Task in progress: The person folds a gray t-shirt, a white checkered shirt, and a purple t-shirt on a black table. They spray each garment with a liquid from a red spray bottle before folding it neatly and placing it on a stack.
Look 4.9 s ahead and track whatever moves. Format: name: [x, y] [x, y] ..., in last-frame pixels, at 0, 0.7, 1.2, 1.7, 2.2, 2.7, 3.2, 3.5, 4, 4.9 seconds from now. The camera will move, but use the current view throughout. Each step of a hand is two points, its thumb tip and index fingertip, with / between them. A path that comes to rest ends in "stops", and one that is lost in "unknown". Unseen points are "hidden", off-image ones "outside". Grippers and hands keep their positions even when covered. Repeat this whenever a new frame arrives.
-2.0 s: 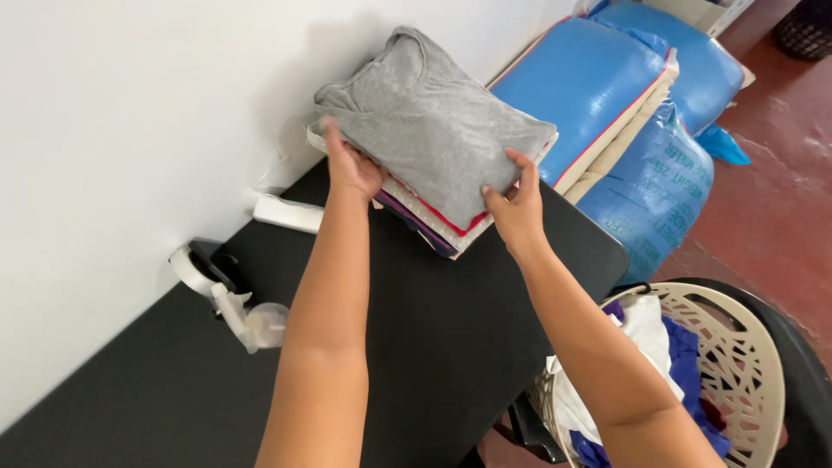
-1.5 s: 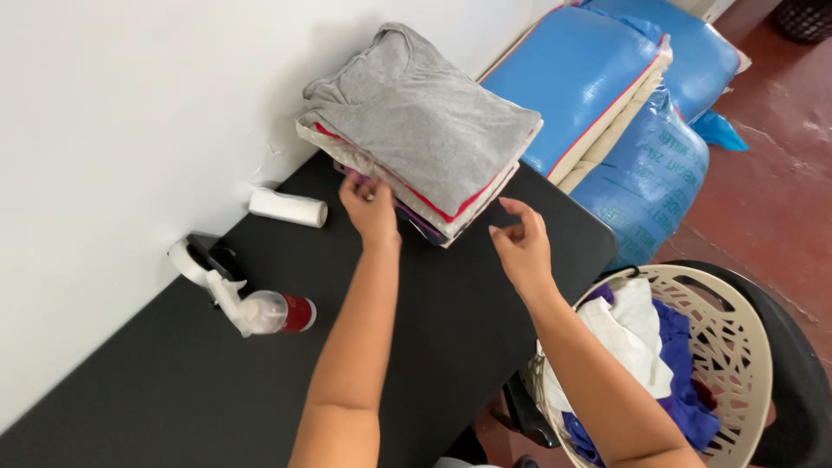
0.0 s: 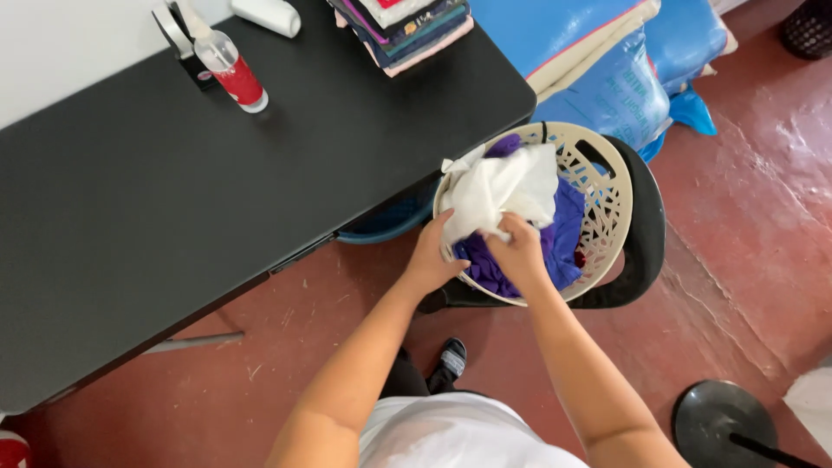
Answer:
white checkered shirt: [501, 192] [372, 209] [224, 261] [130, 343] [140, 300] [182, 281] [208, 255] [282, 245] [267, 209] [137, 200]
left hand: [468, 264]/[451, 209] [341, 225]/[312, 191] outside outside [138, 350]/[156, 311] [20, 252]/[76, 222] [2, 254]/[34, 243] [210, 301]/[189, 309] [217, 273]/[201, 245] outside
right hand: [489, 238]/[500, 240] [461, 233]/[457, 232] [370, 110]/[369, 67] [44, 171]/[36, 149] outside [272, 298]/[273, 246] [296, 194]/[293, 192] [257, 126]/[252, 122] [165, 122]/[152, 108] outside

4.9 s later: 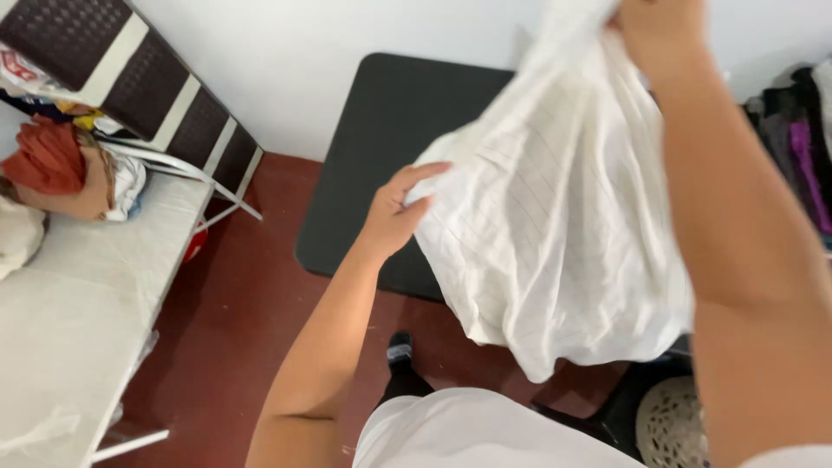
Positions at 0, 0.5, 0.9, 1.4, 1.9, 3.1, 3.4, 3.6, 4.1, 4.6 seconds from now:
white checkered shirt: [566, 221] [442, 144] [469, 156] [468, 172] [479, 197] [483, 204] [484, 194] [483, 185] [480, 159] [502, 177]
left hand: [431, 202]/[445, 168] [362, 219]/[351, 184] [377, 228]/[362, 191] [413, 270]/[368, 266] [390, 284]/[379, 282] [409, 184]/[415, 172] [430, 168]/[420, 139] [440, 162]/[428, 129] [414, 182]/[424, 165] [482, 266]/[493, 250]
right hand: [628, 39]/[630, 4] [447, 219]/[456, 185] [544, 259]/[554, 244] [583, 243]/[610, 249] [659, 245]/[662, 238] [533, 171]/[537, 155] [531, 152]/[553, 134] [544, 139]/[558, 118] [527, 190]/[542, 164] [654, 160]/[709, 164]

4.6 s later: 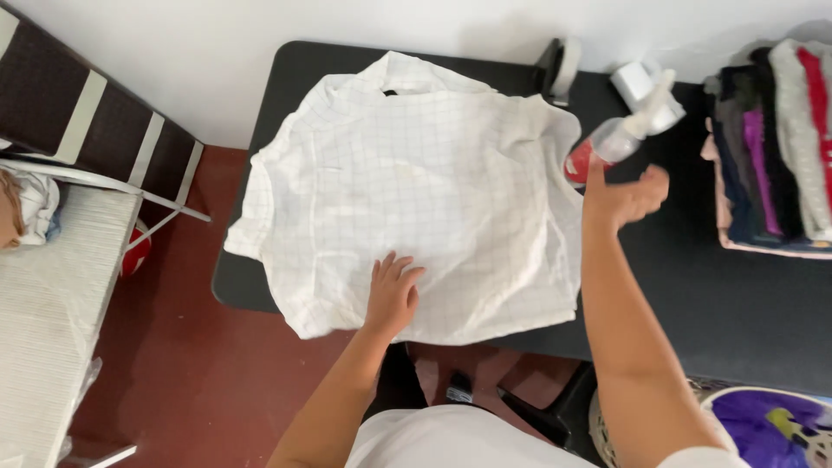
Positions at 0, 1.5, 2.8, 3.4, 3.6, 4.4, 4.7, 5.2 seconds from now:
red spray bottle: [607, 143] [403, 266] [540, 353] [432, 221] [378, 243] [632, 169] [655, 146] [666, 148]
left hand: [414, 289]/[424, 271] [288, 352]/[282, 325] [359, 305]/[355, 271] [368, 295]/[359, 273] [361, 294]/[356, 276] [435, 239]/[427, 218] [463, 248]/[458, 227] [460, 243]/[453, 222]
right hand: [599, 157]/[657, 162] [378, 220]/[395, 200] [519, 299]/[541, 289] [393, 187]/[409, 158] [330, 214]/[347, 178] [638, 156]/[676, 130] [652, 128]/[704, 105] [656, 143]/[723, 124]

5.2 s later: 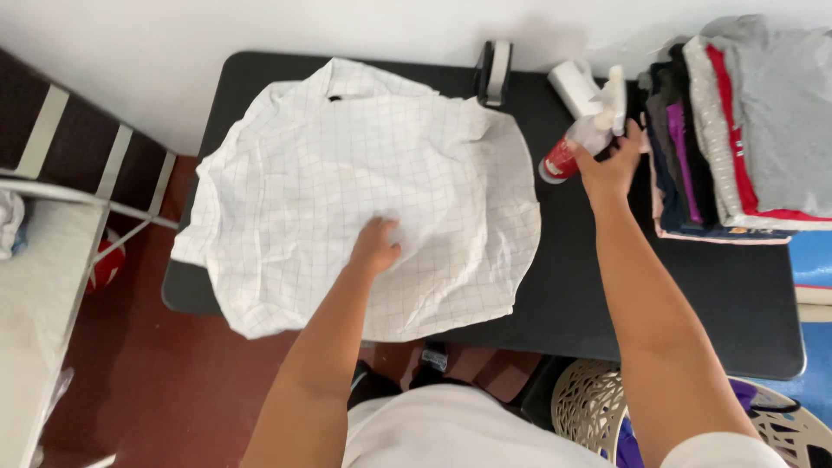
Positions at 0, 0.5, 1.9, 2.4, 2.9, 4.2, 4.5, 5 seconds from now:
white checkered shirt: [364, 202] [356, 201] [353, 178] [360, 170] [366, 174] [351, 176] [339, 176] [361, 179]
left hand: [398, 245]/[393, 224] [249, 279]/[208, 283] [232, 195]/[215, 184] [297, 203]/[290, 180] [351, 221]/[345, 198] [272, 255]/[265, 255] [261, 232]/[281, 234] [282, 214]/[274, 189]
right hand: [572, 139]/[631, 117] [493, 305]/[511, 298] [515, 188]/[521, 180] [419, 197]/[422, 166] [424, 215]/[436, 181] [291, 297]/[300, 294] [266, 254]/[286, 245] [405, 267]/[411, 244]

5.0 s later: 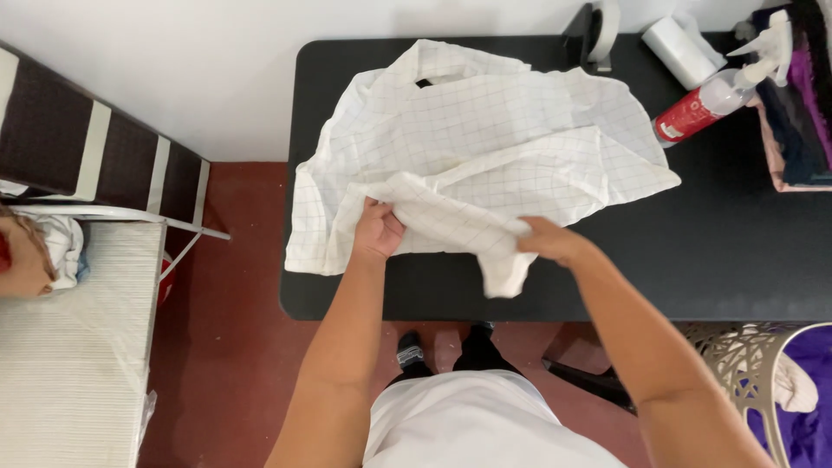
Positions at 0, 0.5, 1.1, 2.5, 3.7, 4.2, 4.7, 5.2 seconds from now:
white checkered shirt: [468, 162] [464, 163] [460, 162] [468, 184] [481, 195] [474, 189] [476, 215] [473, 218]
left hand: [392, 207]/[381, 182] [392, 213]/[390, 209] [349, 228]/[359, 238] [446, 246]/[427, 213] [378, 124]/[345, 109] [346, 118]/[357, 108] [358, 233]/[349, 220] [369, 252]/[339, 225]
right hand: [522, 247]/[518, 224] [625, 155]/[610, 148] [610, 164]/[608, 155] [545, 224]/[559, 187] [592, 131]/[591, 128] [633, 155]/[623, 141] [598, 218]/[592, 209] [592, 253]/[589, 223]

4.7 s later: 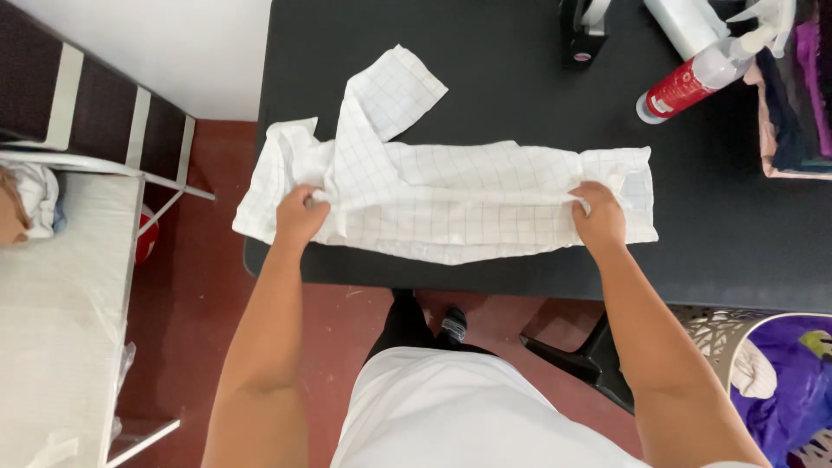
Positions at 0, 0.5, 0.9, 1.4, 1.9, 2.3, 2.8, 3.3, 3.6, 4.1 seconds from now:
left hand: [326, 207]/[318, 193] [335, 228]/[305, 199] [320, 217]/[310, 206] [329, 211]/[325, 199] [321, 216]/[325, 195] [355, 203]/[371, 188] [346, 187]/[365, 174] [370, 177]/[380, 165] [364, 177]/[367, 169] [420, 223]/[428, 182]
right hand: [576, 204]/[571, 195] [568, 241]/[568, 209] [574, 246]/[579, 206] [393, 152]/[399, 140] [384, 93]/[385, 84] [522, 226]/[513, 216] [528, 193]/[519, 182] [572, 214]/[584, 216] [559, 239]/[586, 230] [451, 209]/[484, 192]

